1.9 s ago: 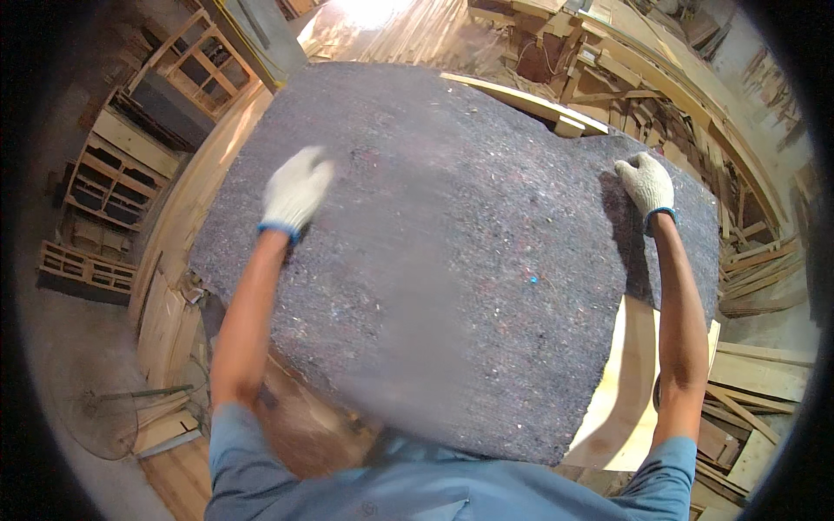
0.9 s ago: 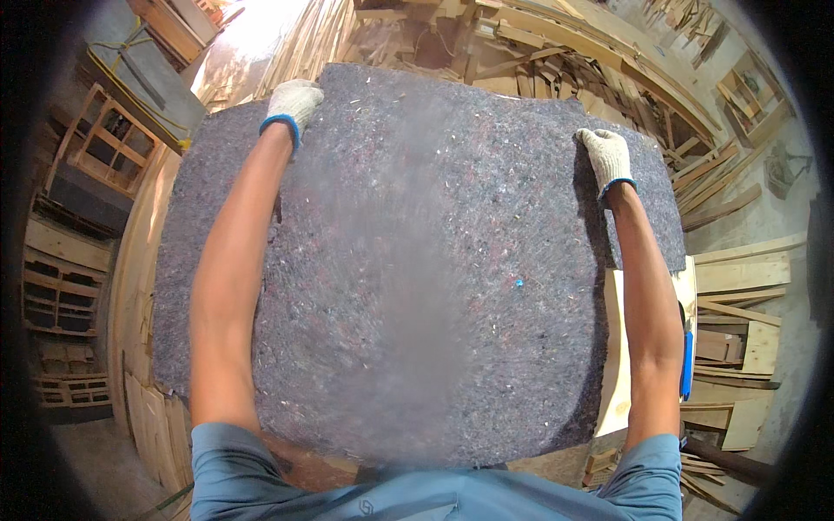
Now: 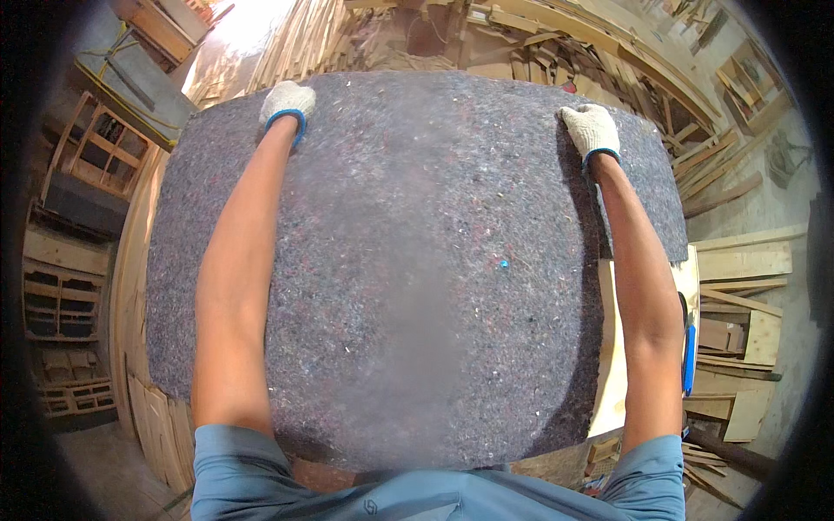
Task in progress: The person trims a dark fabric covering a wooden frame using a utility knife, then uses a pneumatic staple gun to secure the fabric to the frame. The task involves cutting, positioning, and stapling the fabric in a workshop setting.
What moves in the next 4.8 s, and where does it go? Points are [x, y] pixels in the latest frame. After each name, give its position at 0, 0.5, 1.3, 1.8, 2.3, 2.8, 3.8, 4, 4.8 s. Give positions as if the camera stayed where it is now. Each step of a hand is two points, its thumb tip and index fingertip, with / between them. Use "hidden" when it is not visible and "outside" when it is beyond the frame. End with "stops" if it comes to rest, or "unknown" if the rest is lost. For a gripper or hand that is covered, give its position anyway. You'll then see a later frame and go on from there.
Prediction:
dark gray felt sheet: [430, 260] [427, 263] [416, 262] [433, 269] [437, 266] [432, 266] [323, 237] stops
left hand: [303, 92]/[293, 94] [302, 93]/[293, 95] [294, 95]/[285, 95] [315, 88]/[306, 89] [316, 88]/[304, 89] [351, 83]/[346, 73] [238, 97]/[242, 81] [194, 135]/[200, 125] [403, 476]/[398, 468]
right hand: [562, 110]/[570, 119] [566, 110]/[571, 119] [562, 110]/[569, 114] [572, 110]/[585, 119] [574, 110]/[587, 119] [564, 112]/[577, 121] [706, 403]/[703, 401] [600, 441]/[596, 442] [533, 517]/[528, 513]

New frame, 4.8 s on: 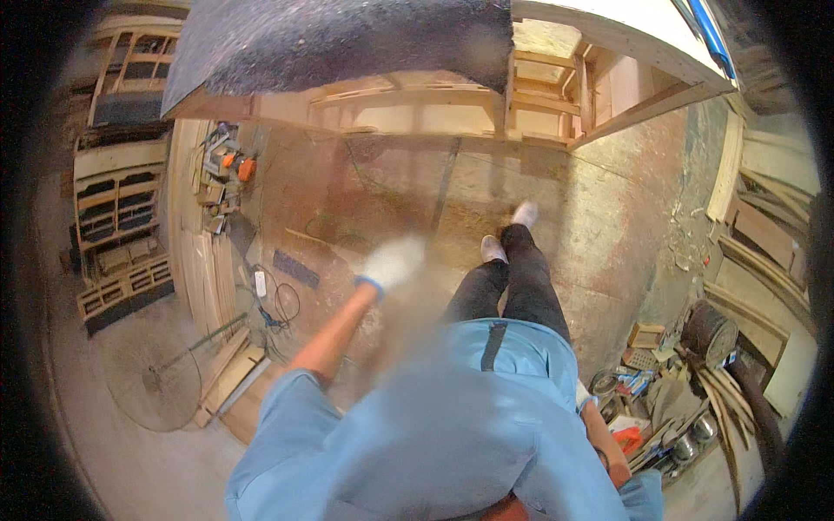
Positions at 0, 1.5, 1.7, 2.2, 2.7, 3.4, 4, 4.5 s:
yellow pneumatic staple gun: hidden [395, 252] [390, 256] [400, 266] [446, 281] [486, 250] [488, 301] [501, 305]
green air hose: [358, 182] [358, 182] [358, 182] [354, 227] [386, 290] [405, 338] [482, 393] hidden
left hand: [417, 255]/[414, 249] [403, 251]/[402, 254] [396, 253]/[396, 256] [402, 262]/[398, 266] [442, 279]/[447, 278] [471, 367]/[474, 354] [477, 316]/[486, 315] [479, 376]/[470, 347]
right hand: [558, 383]/[555, 376] [486, 323]/[485, 326] [485, 322]/[483, 324] [480, 317]/[480, 321] [458, 283]/[457, 283] [479, 249]/[479, 249] [485, 304]/[483, 306] [501, 299]/[499, 297]

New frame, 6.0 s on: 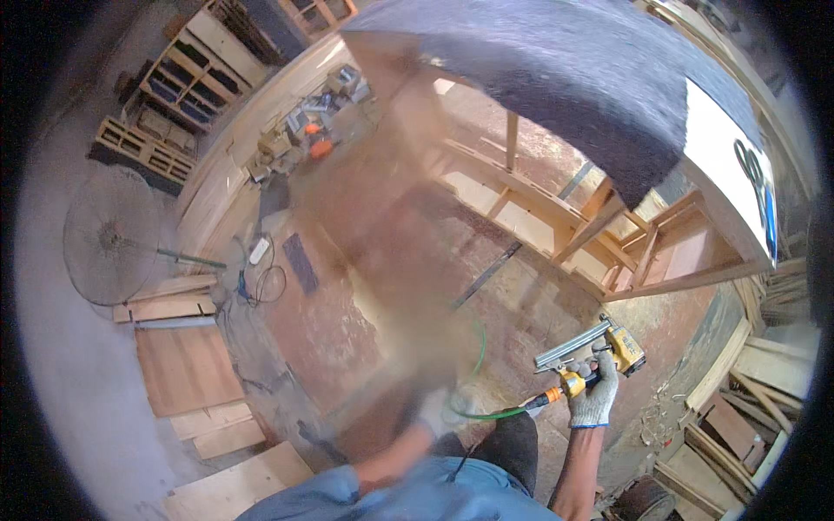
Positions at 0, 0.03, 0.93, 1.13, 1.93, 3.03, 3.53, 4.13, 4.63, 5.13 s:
dark gray felt sheet: [580, 85] [580, 85] [580, 85] [580, 85] [583, 102] [590, 119] [591, 123] [588, 133] [591, 132] [588, 112]
yellow pneumatic staple gun: [594, 357] [592, 355] [672, 14] outside [695, 9] [686, 24] [686, 25] [687, 23] [688, 30] [677, 19]
green air hose: [476, 412] [476, 411] [554, 155] [603, 11] [716, 81] [713, 112] [715, 106] [717, 100] [718, 115] [711, 94]
left hand: [456, 389]/[465, 390] [450, 378]/[460, 381] [334, 32]/[339, 43] outside [633, 13]/[641, 12] [654, 21]/[652, 20] [655, 25]/[652, 25] [655, 29]/[652, 28] [657, 26]/[652, 27] [621, 2]/[619, 5]
right hand: [602, 350]/[599, 349] [600, 348]/[597, 346] [693, 8]/[671, 15] unknown

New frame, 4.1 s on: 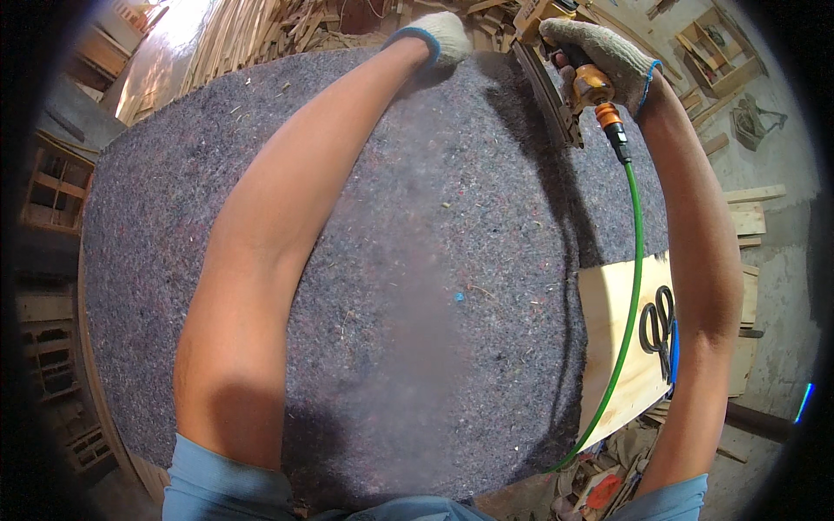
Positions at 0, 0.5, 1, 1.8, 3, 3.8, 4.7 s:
dark gray felt sheet: [410, 280] [414, 279] [401, 277] [403, 278] [383, 269] [386, 267] [397, 260]
yellow pneumatic staple gun: [558, 63] [551, 66] [533, 60] [496, 52] [417, 44] [365, 35] [327, 43]
green air hose: [633, 313] [627, 315] [627, 315] [611, 310] [570, 325] [544, 313] [507, 313]
left hand: [454, 49]/[446, 46] [458, 44]/[445, 44] [386, 45]/[379, 45] [387, 50]/[373, 46] [292, 55]/[288, 53] [300, 57]/[298, 59] [242, 71]/[246, 66]
right hand: [549, 26]/[546, 41] [542, 34]/[536, 44] [526, 29]/[521, 42] [479, 23]/[480, 34] [393, 22]/[411, 39] [344, 15]/[362, 33] [301, 32]/[325, 45]

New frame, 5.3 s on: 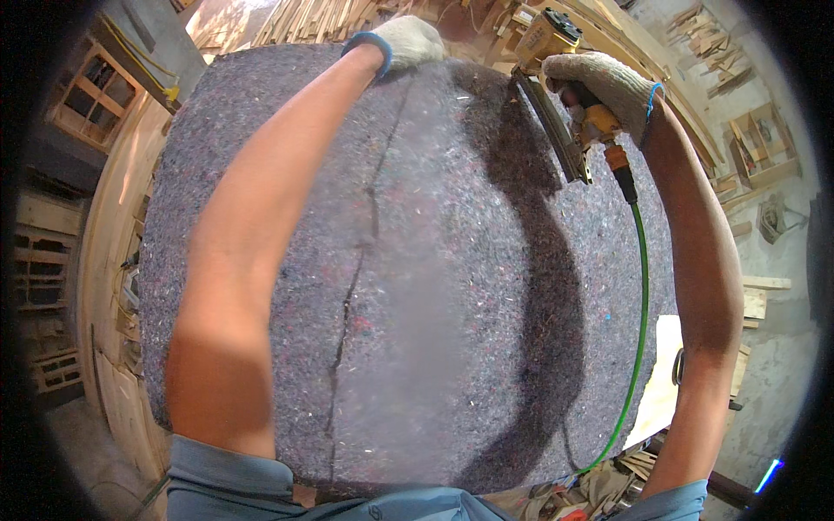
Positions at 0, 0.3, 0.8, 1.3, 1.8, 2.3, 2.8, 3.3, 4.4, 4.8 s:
yellow pneumatic staple gun: [563, 91] [535, 79] [516, 69] [474, 61] [607, 209] [634, 373] [523, 516] [424, 476] [402, 457] [409, 448]
green air hose: [642, 339] [624, 338] [617, 336] [588, 328] [612, 444] [563, 503] outside outside [402, 517] [407, 508]
left hand: [442, 55]/[438, 48] [442, 51]/[441, 46] [431, 36]/[432, 22] [423, 31]/[407, 22] [385, 67]/[376, 50] [294, 488]/[288, 465] [366, 461]/[355, 458] [367, 438]/[373, 426] [382, 454]/[383, 437] [383, 457]/[386, 452]
right hand: [550, 67]/[557, 88] [522, 56]/[533, 77] [490, 42]/[501, 61] [460, 34]/[471, 54] [609, 191]/[605, 211] [644, 382]/[636, 360] outside/[527, 505] [408, 473]/[411, 474] [396, 443]/[398, 433] [410, 432]/[410, 425]

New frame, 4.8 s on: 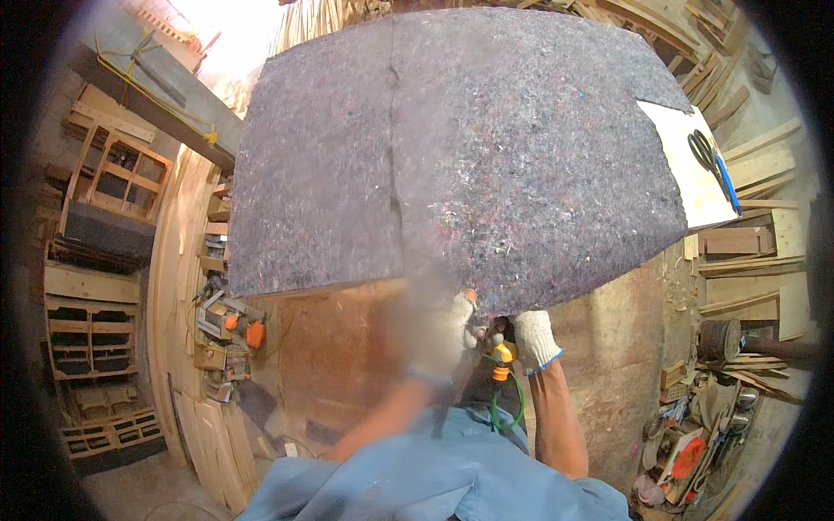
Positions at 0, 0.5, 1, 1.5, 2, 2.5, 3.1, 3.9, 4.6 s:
dark gray felt sheet: [541, 163] [543, 159] [561, 159] [561, 139] [539, 164] [484, 176] [474, 184] [470, 177] [485, 198]
yellow pneumatic staple gun: [499, 332] [515, 335] [552, 311] [481, 271] [600, 319] [709, 272] [709, 258] [715, 255] [700, 242]
green air hose: [515, 410] [515, 409] [509, 398] [472, 375] [578, 430] [658, 398] [680, 380] [682, 362] [671, 341]
left hand: [467, 298]/[471, 306] [475, 304]/[472, 289] [480, 293]/[485, 272] [485, 283]/[490, 267] [492, 301]/[497, 287] [569, 317]/[576, 300] [593, 327]/[590, 318] [583, 275]/[582, 257] [605, 261]/[598, 254]
right hand: [496, 310]/[494, 306] [518, 323]/[516, 331] [540, 333]/[542, 310] [475, 303]/[480, 288] [591, 336]/[593, 316] [702, 266]/[700, 270] [708, 256]/[707, 263] [714, 258]/[710, 260] [699, 259]/[694, 255]

